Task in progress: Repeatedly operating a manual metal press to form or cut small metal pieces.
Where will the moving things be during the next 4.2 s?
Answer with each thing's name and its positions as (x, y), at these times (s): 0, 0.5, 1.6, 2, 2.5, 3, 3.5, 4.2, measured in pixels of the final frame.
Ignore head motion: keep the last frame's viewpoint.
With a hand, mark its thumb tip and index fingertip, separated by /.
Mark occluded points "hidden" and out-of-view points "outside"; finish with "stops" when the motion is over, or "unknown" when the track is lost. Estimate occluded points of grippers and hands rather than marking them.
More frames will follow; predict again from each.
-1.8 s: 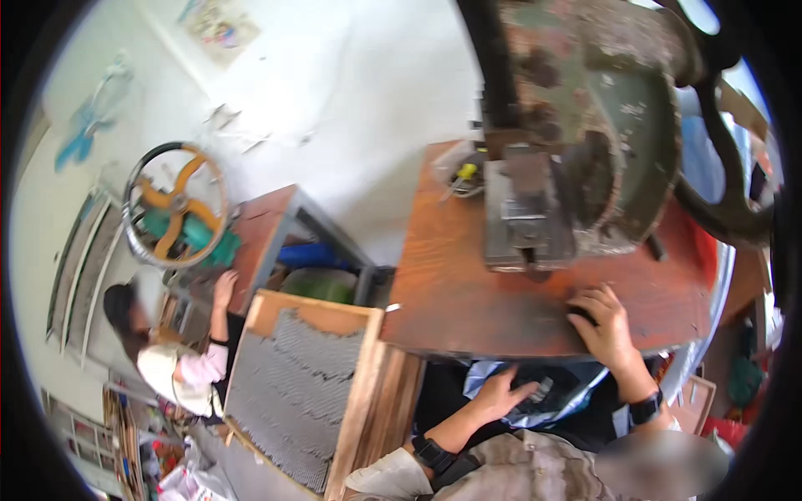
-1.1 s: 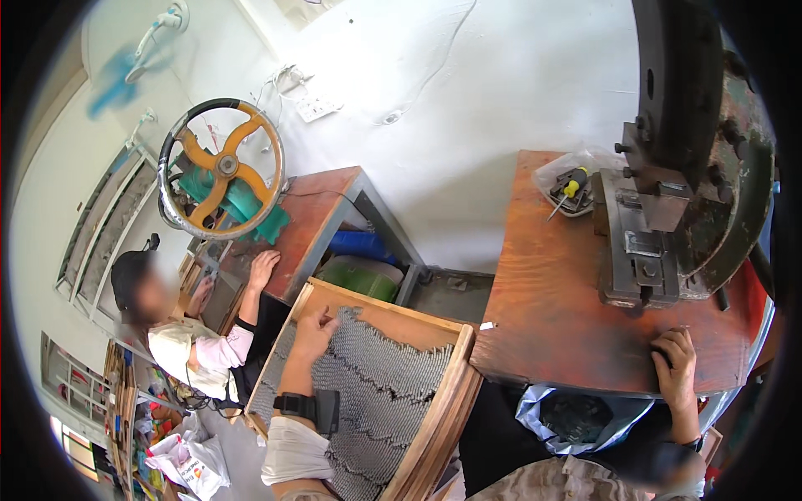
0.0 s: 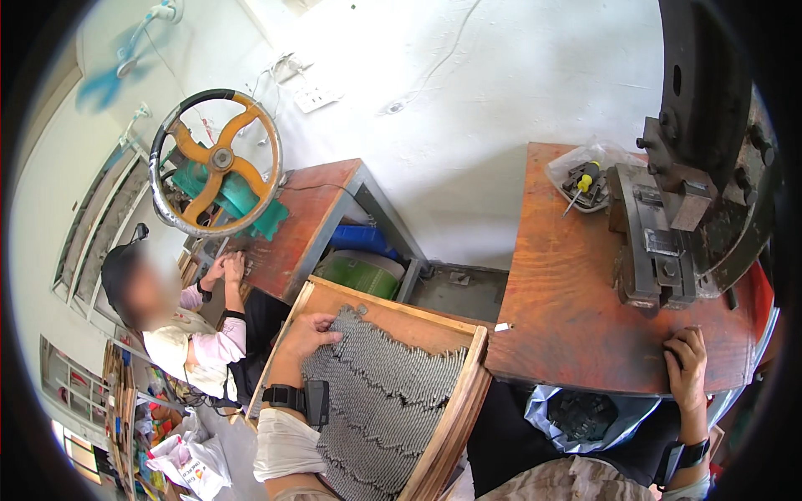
stack of thin curved metal strips: (336, 326) (329, 320) (629, 350) (628, 350) (623, 345) (619, 346) (630, 235) (648, 243)
left hand: (340, 339)/(337, 320) (330, 333)/(332, 315) (619, 370)/(630, 329) (612, 368)/(629, 328) (621, 363)/(630, 320) (611, 365)/(618, 322) (639, 255)/(624, 232) (622, 226)/(629, 205)
right hand: (670, 354)/(672, 346) (659, 354)/(663, 344) (628, 378)/(655, 315) (626, 376)/(642, 312) (610, 386)/(640, 320) (624, 361)/(628, 320) (642, 363)/(649, 332) (668, 269)/(680, 253)

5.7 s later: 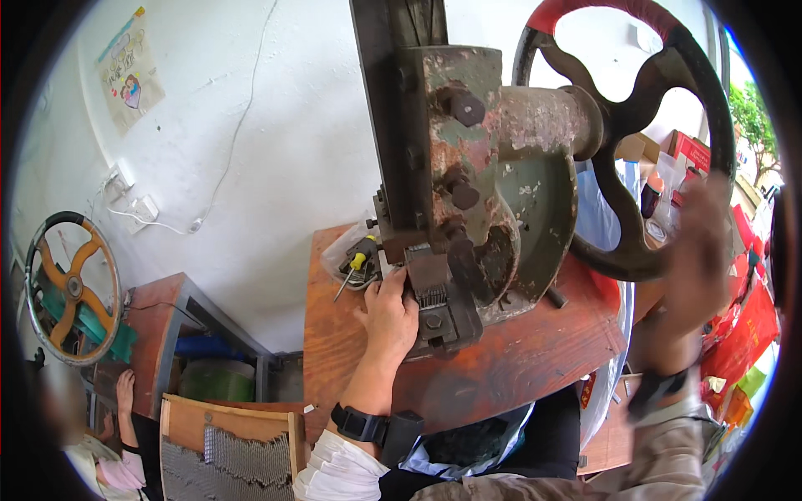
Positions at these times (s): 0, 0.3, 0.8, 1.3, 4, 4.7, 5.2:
large black press handwheel with red grip: (617, 120) (625, 119) (629, 117) (632, 113) (621, 115) stops
stack of thin curved metal strips: (430, 294) (434, 293) (436, 291) (441, 292) (355, 378) (384, 413) (466, 453)
left hand: (408, 298)/(407, 269) (417, 297)/(416, 269) (411, 289)/(407, 264) (417, 287)/(412, 257) (362, 384)/(351, 373) (343, 393)/(389, 390) (451, 431)/(477, 445)
right hand: (660, 208)/(680, 185) (673, 36)/(660, 25) (655, 22)/(650, 23) (648, 11)/(656, 23) (720, 258)/(709, 237) (539, 357)/(537, 349) (533, 358)/(532, 351)

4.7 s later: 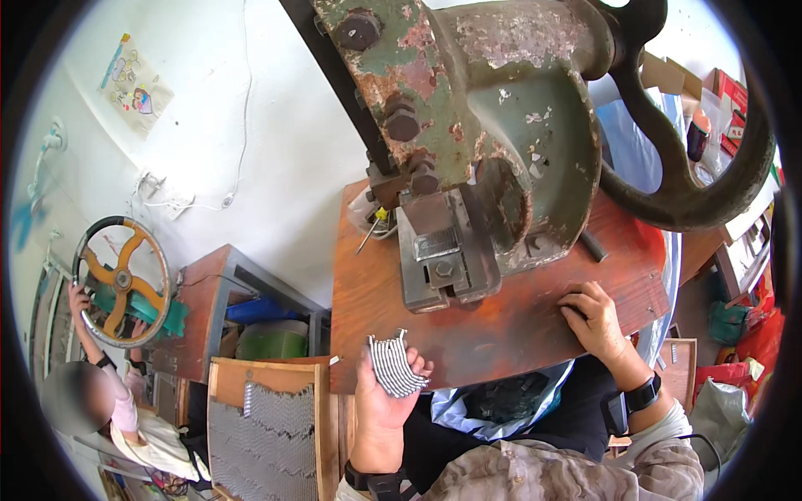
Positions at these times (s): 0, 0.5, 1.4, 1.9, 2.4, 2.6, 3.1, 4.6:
stack of thin curved metal strips: (395, 366) (484, 412) hidden hidden hidden hidden hidden hidden
stack of thin curved metal strips: (259, 401) (259, 401) (259, 401) (254, 395) (255, 396) (250, 397) (243, 387) (432, 241)
left hand: (355, 346)/(401, 343) (470, 388)/(498, 404) (250, 395)/(238, 387) (262, 403)/(250, 389) (265, 405)/(257, 392) (261, 403)/(251, 387) (252, 392)/(244, 381) (410, 247)/(419, 223)
right hand: (566, 312)/(564, 303) (559, 313)/(558, 305) (570, 311)/(568, 304) (578, 304)/(576, 298) (580, 303)/(578, 297) (579, 304)/(576, 298) (579, 305)/(578, 299) (448, 254)/(463, 224)

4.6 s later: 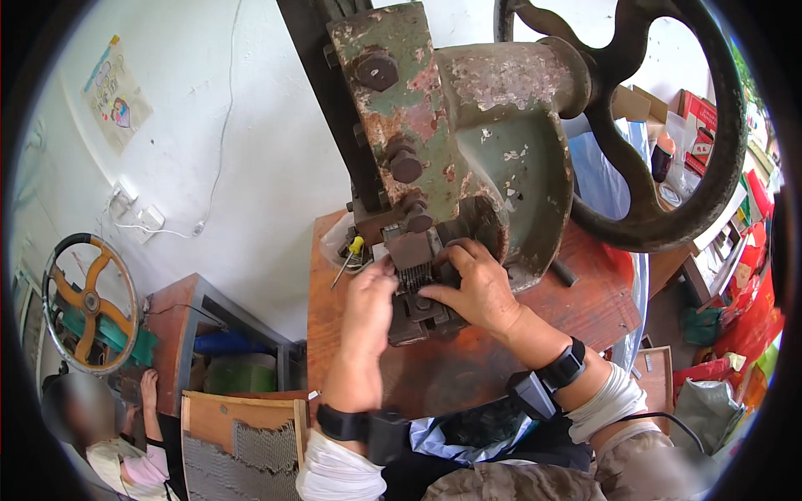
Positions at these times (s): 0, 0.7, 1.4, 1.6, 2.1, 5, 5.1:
stack of thin curved metal strips: (412, 276) (422, 275) (425, 272) (428, 270) (425, 271) (359, 327) (356, 382)
left hand: (390, 281)/(397, 257) (396, 276)/(396, 248) (403, 275)/(401, 245) (403, 272)/(402, 244) (403, 276)/(402, 249) (369, 340)/(348, 324) (366, 396)/(344, 377)

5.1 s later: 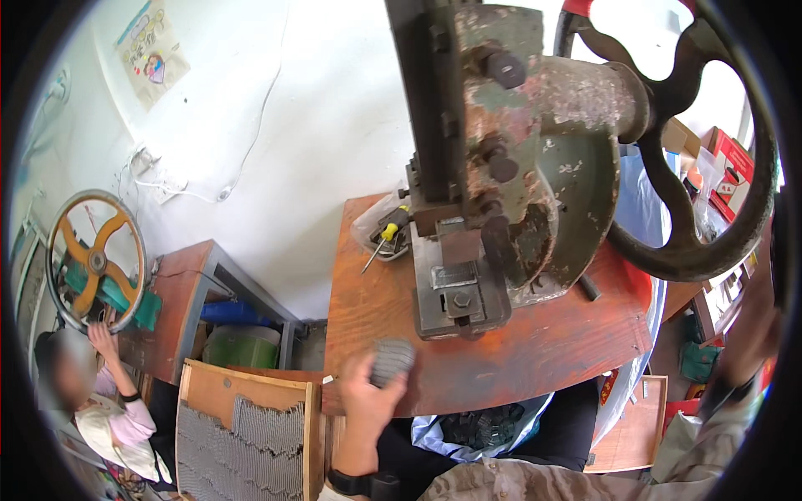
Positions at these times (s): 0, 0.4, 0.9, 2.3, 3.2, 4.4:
stack of thin curved metal strips: (391, 361) (459, 368) (470, 362) hidden hidden hidden
stack of thin curved metal strips: (251, 418) (251, 418) (251, 418) (250, 402) (273, 360) (503, 269)
left hand: (400, 377)/(380, 354) (464, 385)/(435, 339) (480, 369)/(460, 348) (263, 407)/(254, 390) (283, 354)/(275, 333) (451, 257)/(463, 231)
right hand: (739, 322)/(744, 270) (468, 405)/(449, 368) (501, 369)/(503, 340) (516, 368)/(514, 354) (506, 370)/(505, 358) (482, 282)/(507, 257)

